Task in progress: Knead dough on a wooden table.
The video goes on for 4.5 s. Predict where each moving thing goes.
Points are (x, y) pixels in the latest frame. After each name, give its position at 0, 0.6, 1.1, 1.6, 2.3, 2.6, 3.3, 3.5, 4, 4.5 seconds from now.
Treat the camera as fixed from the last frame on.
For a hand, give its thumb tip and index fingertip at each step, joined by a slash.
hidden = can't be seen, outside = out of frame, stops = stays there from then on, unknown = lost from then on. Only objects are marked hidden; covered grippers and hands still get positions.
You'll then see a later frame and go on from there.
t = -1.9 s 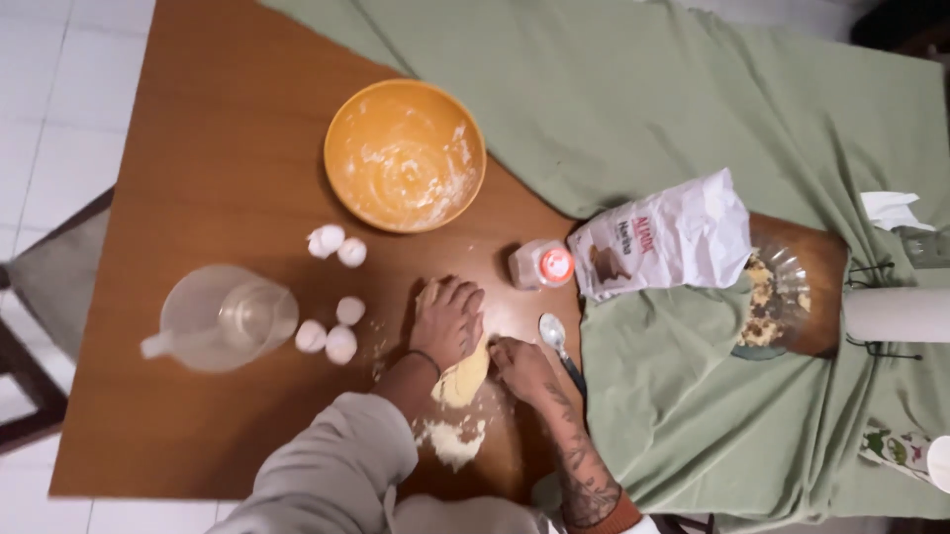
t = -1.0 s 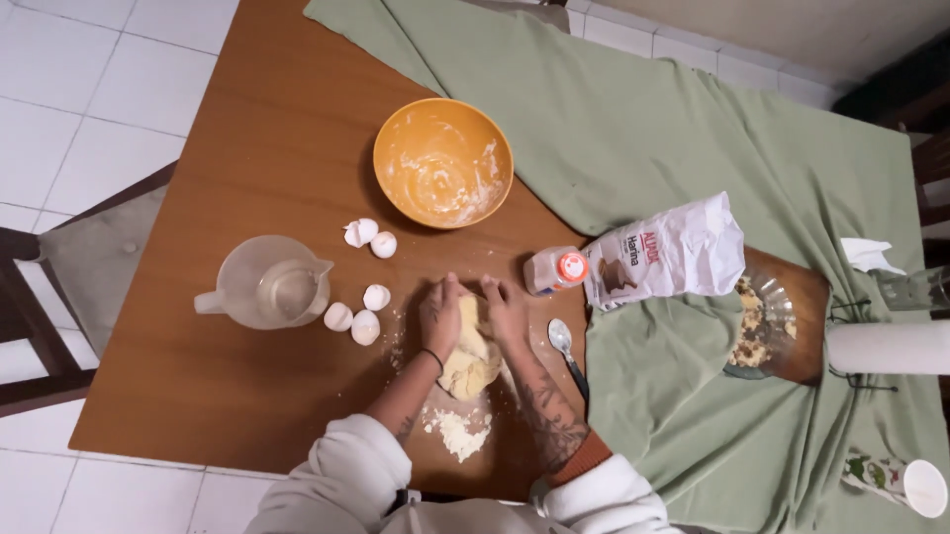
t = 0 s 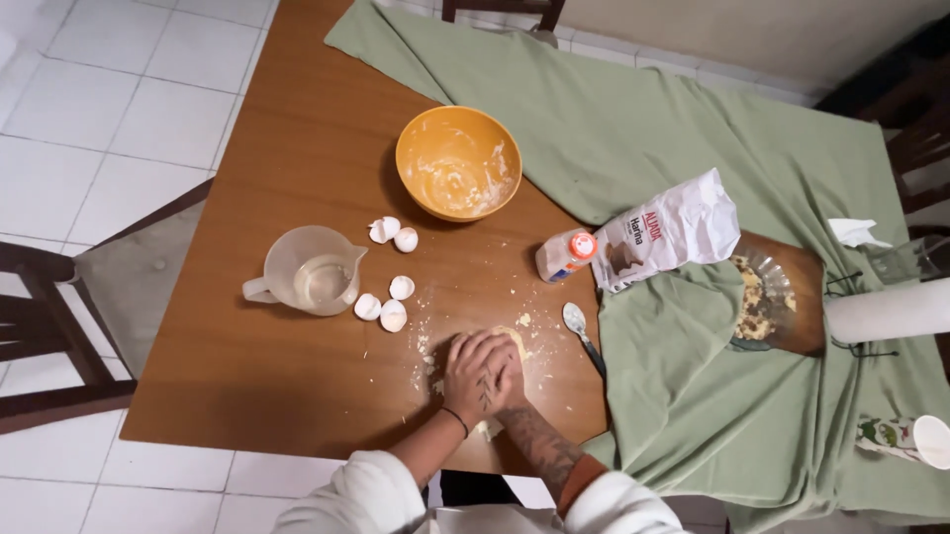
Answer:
yellow dough: (508, 341) (477, 339) (477, 329) (468, 317) (454, 299) (483, 307) (474, 352) (475, 334) (457, 328) (485, 317)
left hand: (507, 370)/(510, 346) (486, 265)/(486, 260) (450, 262)/(452, 262) (491, 333)/(500, 334) (507, 302)/(501, 259) (511, 263)/(502, 238) (479, 279)/(478, 285) (503, 291)/(494, 308) (512, 355)/(507, 314) (510, 294)/(505, 260)
right hand: (491, 354)/(483, 343) (460, 284)/(459, 260) (468, 280)/(467, 281) (478, 355)/(480, 336) (508, 309)/(497, 269) (518, 266)/(505, 236) (486, 324)/(473, 321) (542, 304)/(535, 295) (520, 299)/(514, 292) (520, 296)/(510, 294)

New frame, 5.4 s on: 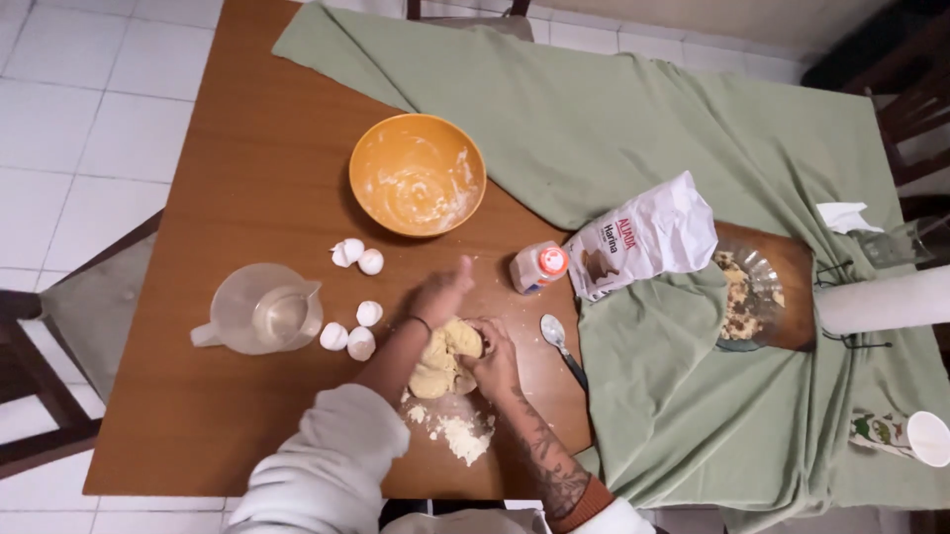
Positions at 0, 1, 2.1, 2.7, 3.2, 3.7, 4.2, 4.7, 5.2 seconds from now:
yellow dough: (444, 359) (441, 345) (459, 331) (465, 342) (464, 349) (462, 340) (463, 333) stops
clear plastic measuring jug: (264, 309) (264, 309) (264, 309) (264, 309) (264, 309) (264, 309) (264, 309) (264, 309) (290, 290)
left hand: (457, 255)/(468, 284) (494, 291)/(473, 271) (445, 330)/(421, 287) (440, 330)/(434, 296) (457, 323)/(441, 295) (467, 329)/(435, 303) (447, 329)/(424, 292) (209, 322)/(195, 314) (226, 289)/(225, 316)
right hand: (458, 360)/(466, 326) (486, 352)/(496, 311) (475, 333)/(486, 329) (487, 335)/(497, 320) (472, 333)/(492, 321) (477, 338)/(497, 331) (477, 331)/(489, 307) (481, 330)/(487, 313) (507, 345)/(514, 329)

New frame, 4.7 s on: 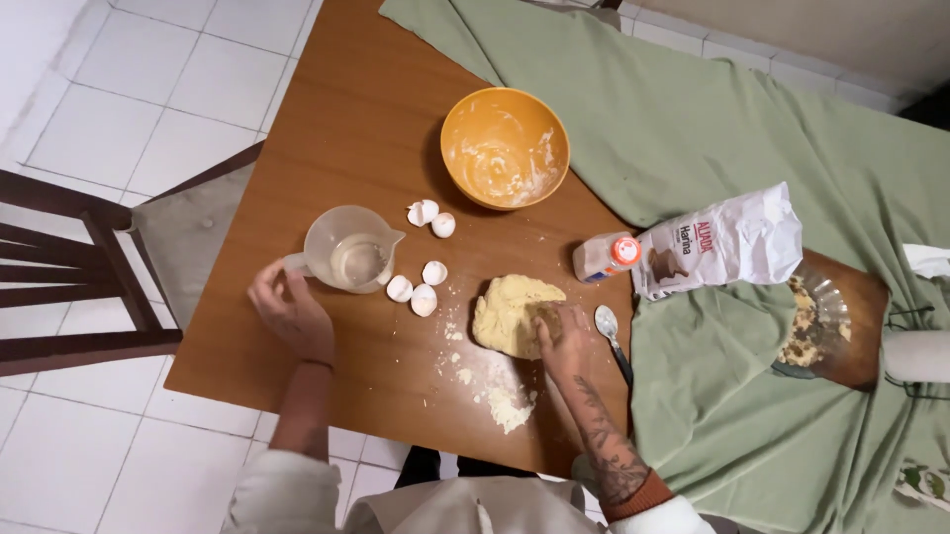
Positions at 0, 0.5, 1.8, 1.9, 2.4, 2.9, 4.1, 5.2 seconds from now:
clear plastic measuring jug: (349, 249) (369, 254) (509, 295) (510, 294) (503, 294) (492, 294) (486, 295) (330, 263)
left hand: (297, 272)/(284, 263) (309, 244)/(306, 269) (481, 265)/(461, 277) (482, 265)/(463, 276) (479, 264)/(460, 277) (461, 263)/(443, 279) (467, 268)/(452, 276) (271, 270)/(270, 290)
right hand: (540, 322)/(549, 306) (563, 341)/(572, 326) (568, 349)/(582, 339) (569, 350)/(582, 340) (569, 350)/(583, 339) (567, 348)/(579, 339) (565, 349)/(578, 338) (514, 350)/(521, 326)

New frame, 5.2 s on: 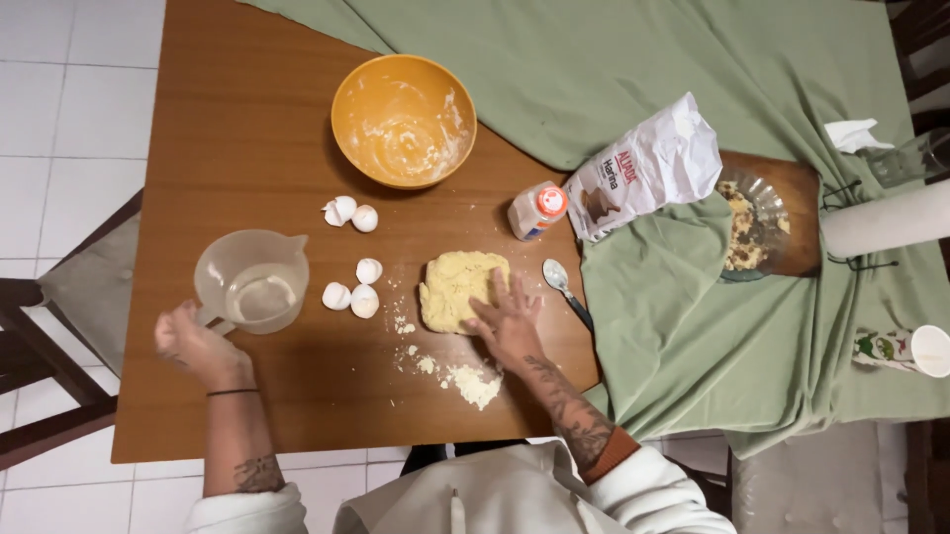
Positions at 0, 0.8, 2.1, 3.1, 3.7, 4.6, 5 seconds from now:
yellow dough: (462, 291) (457, 284) (445, 292) (466, 284) (479, 294) (482, 295) (469, 287)
clear plastic measuring jug: (252, 282) (231, 279) stops
left hand: (187, 305)/(191, 326) (310, 290)/(284, 284) (513, 331)/(511, 298) (434, 269)/(419, 257) (468, 252)/(457, 269) (509, 226)/(483, 211) (425, 230)/(425, 226)
right hand: (470, 324)/(473, 299) (480, 308)/(489, 279) (523, 299)/(514, 285) (492, 313)/(501, 294) (500, 307)/(481, 281) (508, 300)/(510, 276) (489, 274)/(495, 250)

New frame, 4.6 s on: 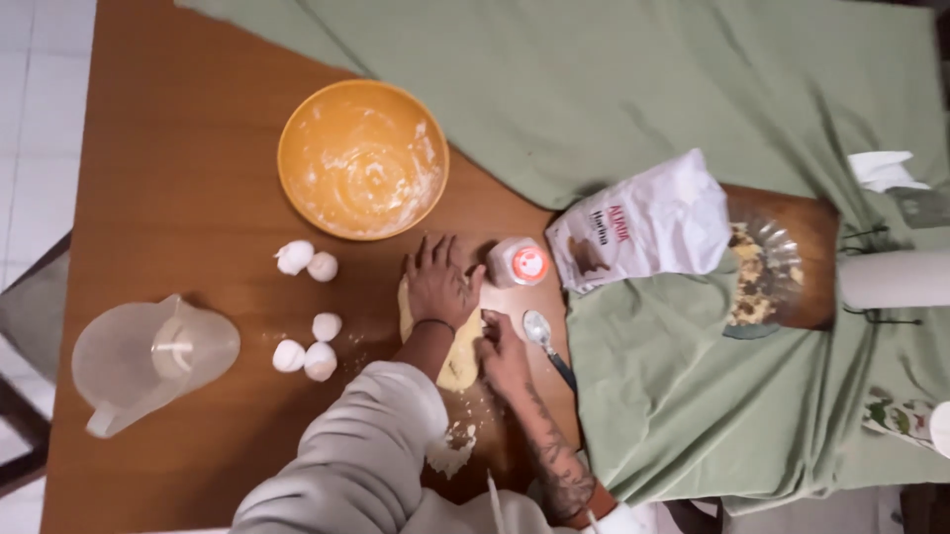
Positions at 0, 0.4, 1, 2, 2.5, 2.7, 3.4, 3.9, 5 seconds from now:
yellow dough: (453, 341) (439, 332) (432, 356) (442, 357) (444, 332) (439, 347) (426, 363) (436, 333) (412, 359)
left hand: (482, 269)/(455, 249) (391, 271)/(393, 263) (408, 299)/(412, 309) (434, 277)/(418, 255) (438, 253)/(426, 239) (430, 261)/(432, 287) (429, 362)/(431, 329) (433, 259)/(429, 243) (435, 367)/(439, 337)
right hand: (482, 344)/(485, 317) (459, 320)/(469, 290) (459, 300)/(463, 322) (447, 269)/(452, 264) (443, 247)/(446, 255) (442, 285)/(438, 298) (423, 366)/(428, 335) (432, 264)/(444, 248) (435, 363)/(439, 346)

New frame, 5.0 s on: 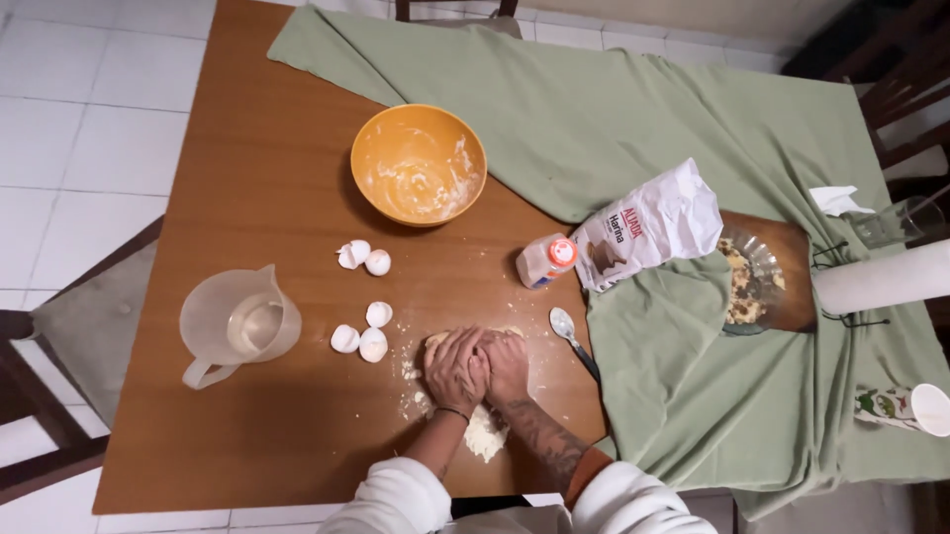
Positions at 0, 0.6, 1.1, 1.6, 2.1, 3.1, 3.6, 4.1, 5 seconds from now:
yellow dough: (453, 347) (484, 339) (478, 323) (480, 334) (482, 347) (479, 338) (489, 368) (497, 355) (470, 351)
left hand: (476, 352)/(478, 328) (478, 283)/(480, 267) (474, 262)/(472, 249) (479, 335)/(473, 330) (491, 347)/(483, 317) (469, 318)/(442, 294) (523, 335)/(508, 340) (540, 319)/(536, 304) (443, 285)/(450, 304)
right hand: (473, 352)/(477, 337) (482, 288)/(486, 280) (474, 261)/(479, 252) (482, 356)/(484, 333) (485, 344)/(487, 319) (503, 312)/(498, 333) (519, 346)/(529, 345) (536, 337)/(533, 335) (464, 343)/(484, 310)

